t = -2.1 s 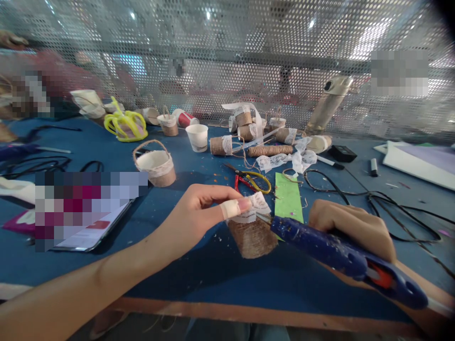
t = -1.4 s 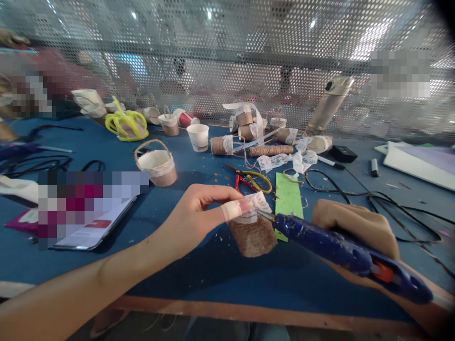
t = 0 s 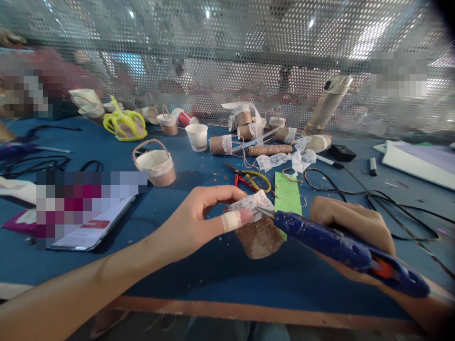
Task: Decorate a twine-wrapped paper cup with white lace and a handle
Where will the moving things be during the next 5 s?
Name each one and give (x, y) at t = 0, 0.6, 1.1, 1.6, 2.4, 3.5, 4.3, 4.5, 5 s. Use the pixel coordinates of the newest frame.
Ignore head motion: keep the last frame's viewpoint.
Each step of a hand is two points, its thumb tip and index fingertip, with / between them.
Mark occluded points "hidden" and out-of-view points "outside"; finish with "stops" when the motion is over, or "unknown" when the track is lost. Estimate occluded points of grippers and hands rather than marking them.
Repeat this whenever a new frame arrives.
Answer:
twine-wrapped paper cup with white lace: (256, 226) (255, 227) (253, 228) (250, 225) (251, 221) (247, 222) (251, 226) stops
blue hot glue gun: (345, 250) (346, 253) (347, 253) (356, 246) (358, 247) (356, 247) (346, 243) (349, 245) (352, 249)
left hand: (253, 214)/(252, 219) (255, 215)/(256, 216) (255, 217)/(255, 222) (251, 223)/(250, 228) (249, 227)/(253, 228) (254, 214)/(249, 222) (258, 218)/(250, 226) (258, 219)/(250, 228) (255, 212)/(252, 221)
right hand: (311, 232)/(331, 243) (310, 233)/(327, 243) (312, 234)/(332, 243) (315, 239)/(336, 243) (317, 244)/(341, 245) (317, 239)/(331, 241) (313, 238)/(328, 240) (315, 237)/(330, 239) (320, 239)/(338, 242)

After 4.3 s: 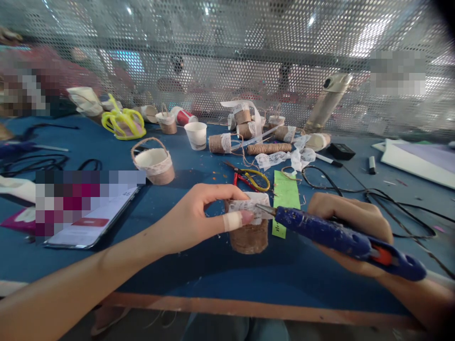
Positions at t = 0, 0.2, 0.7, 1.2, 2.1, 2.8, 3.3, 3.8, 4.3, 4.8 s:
blue hot glue gun: (343, 240) (346, 242) (349, 246) (348, 244) (354, 248) (354, 245) (357, 250) (353, 250) stops
right hand: (310, 236)/(325, 237) (312, 234)/(327, 237) (318, 236)/(335, 240) (315, 234)/(333, 238) (320, 234)/(338, 239) (319, 233)/(337, 238) (321, 236)/(340, 242) (322, 240)/(338, 243) (317, 233)/(337, 243) (316, 231)/(338, 241)

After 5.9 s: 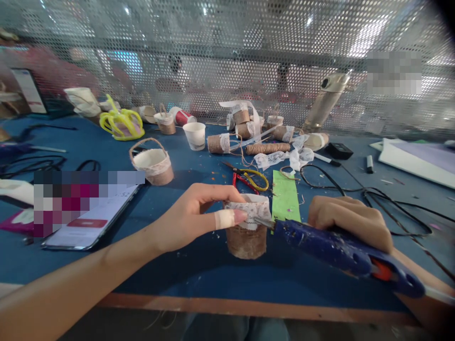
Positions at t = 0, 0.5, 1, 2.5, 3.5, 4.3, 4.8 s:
twine-wrapped paper cup with white lace: (247, 226) (247, 227) (247, 226) (248, 225) (272, 228) (245, 197) (249, 197)
blue hot glue gun: (343, 254) (343, 253) (344, 254) (346, 249) (332, 191) (329, 233) (328, 229)
left hand: (249, 216)/(243, 229) (248, 217)/(246, 226) (247, 214)/(243, 226) (246, 212)/(242, 223) (267, 223)/(268, 183) (252, 195)/(243, 184) (257, 193)/(249, 185)
right hand: (308, 225)/(331, 241) (312, 225)/(332, 241) (313, 224)/(333, 242) (315, 225)/(336, 240) (301, 213)/(309, 217) (303, 220)/(315, 224) (302, 218)/(317, 222)

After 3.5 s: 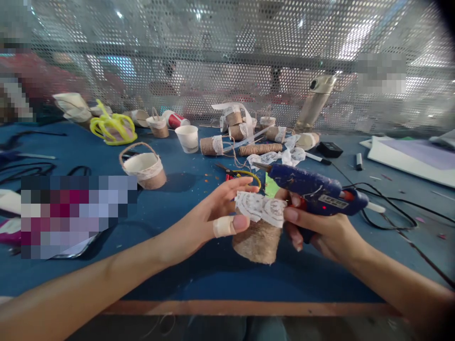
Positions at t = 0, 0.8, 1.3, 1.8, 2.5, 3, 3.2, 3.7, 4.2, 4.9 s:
twine-wrapped paper cup with white lace: (257, 228) (233, 199) (236, 198) (239, 200) (241, 204) (241, 206) (241, 208) (243, 211) (240, 210) (238, 211)
blue hot glue gun: (313, 190) (314, 230) (313, 227) (315, 228) (314, 232) (310, 239) (316, 232) (312, 239) (319, 241) (330, 237)
left hand: (251, 223)/(256, 184) (239, 196)/(233, 186) (242, 195)/(238, 187) (244, 198)/(241, 190) (247, 200)/(244, 188) (247, 204)/(243, 185) (248, 205)/(243, 185) (251, 211)/(241, 188) (246, 206)/(242, 178) (239, 205)/(249, 191)
right hand: (284, 213)/(294, 216) (291, 219)/(301, 223) (290, 217)/(303, 220) (293, 215)/(310, 222) (294, 221)/(305, 225) (297, 223)/(303, 231) (297, 221)/(307, 225) (302, 222)/(302, 232) (300, 222)/(309, 232) (299, 224)/(312, 232)

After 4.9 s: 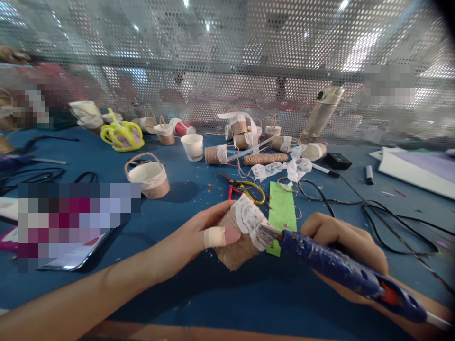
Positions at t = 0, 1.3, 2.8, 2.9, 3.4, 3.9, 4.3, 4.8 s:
twine-wrapped paper cup with white lace: (242, 233) (241, 231) (265, 255) (264, 255) (266, 250) (260, 242) (259, 240) (245, 229)
blue hot glue gun: (344, 270) (336, 264) (328, 229) (328, 228) (330, 225) (324, 221) (314, 208) (339, 270)
left hand: (244, 230)/(254, 209) (245, 217)/(251, 213) (166, 232)/(167, 206) (163, 230)/(166, 204) (173, 228)/(171, 202) (222, 262)/(227, 219) (259, 243)/(258, 212) (233, 231)/(250, 208)
right hand: (308, 251)/(323, 262) (309, 255)/(326, 261) (285, 242)/(291, 230) (286, 238)/(291, 231) (287, 235)/(291, 226) (282, 229)/(292, 226) (277, 225)/(287, 225) (305, 248)/(318, 257)

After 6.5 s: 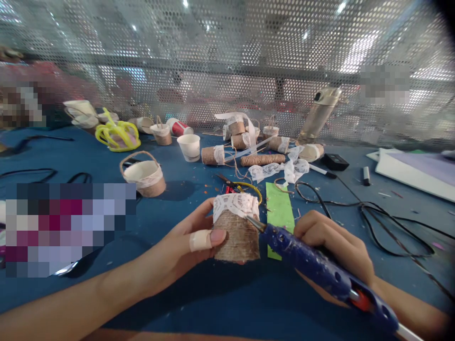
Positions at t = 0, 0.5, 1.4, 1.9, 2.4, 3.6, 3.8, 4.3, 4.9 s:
twine-wrapped paper cup with white lace: (236, 228) (236, 229) (231, 231) (230, 229) (232, 231) (231, 234) (232, 233) (234, 242) (240, 235)
blue hot glue gun: (323, 272) (322, 274) (324, 276) (322, 268) (329, 277) (320, 286) (334, 281) (323, 247) (318, 244)
left hand: (226, 232)/(241, 206) (225, 234)/(240, 208) (225, 235)/(237, 208) (225, 234)/(236, 208) (228, 236)/(239, 208) (231, 238)/(235, 202) (235, 250)/(232, 195) (245, 275)/(243, 218) (236, 260)/(247, 217)
right hand: (295, 253)/(309, 259) (297, 256)/(313, 264) (301, 249)/(319, 266) (298, 251)/(310, 259) (299, 253)/(311, 262) (297, 259)/(306, 270) (299, 256)/(313, 268) (285, 240)/(298, 243) (277, 242)/(289, 243)

